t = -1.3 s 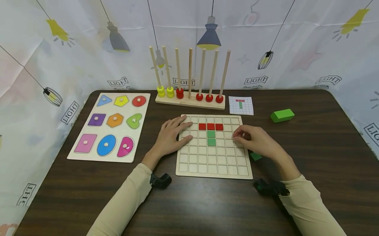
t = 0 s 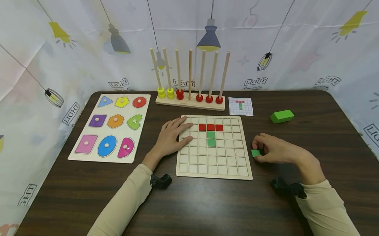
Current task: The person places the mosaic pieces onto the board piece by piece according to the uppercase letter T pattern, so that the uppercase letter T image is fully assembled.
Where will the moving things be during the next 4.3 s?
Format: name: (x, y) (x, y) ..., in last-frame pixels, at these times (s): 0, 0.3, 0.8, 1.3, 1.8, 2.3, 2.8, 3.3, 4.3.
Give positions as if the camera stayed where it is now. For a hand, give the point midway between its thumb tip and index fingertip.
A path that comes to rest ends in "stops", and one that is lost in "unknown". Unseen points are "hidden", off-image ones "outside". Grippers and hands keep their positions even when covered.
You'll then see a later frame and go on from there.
green square mosaic tile: (256, 153) (255, 150) (246, 146) (238, 146) (229, 146) (222, 146) (213, 150) stops
right hand: (259, 153) (259, 150) (249, 146) (242, 147) (234, 147) (227, 147) (218, 151) (216, 152) (222, 144)

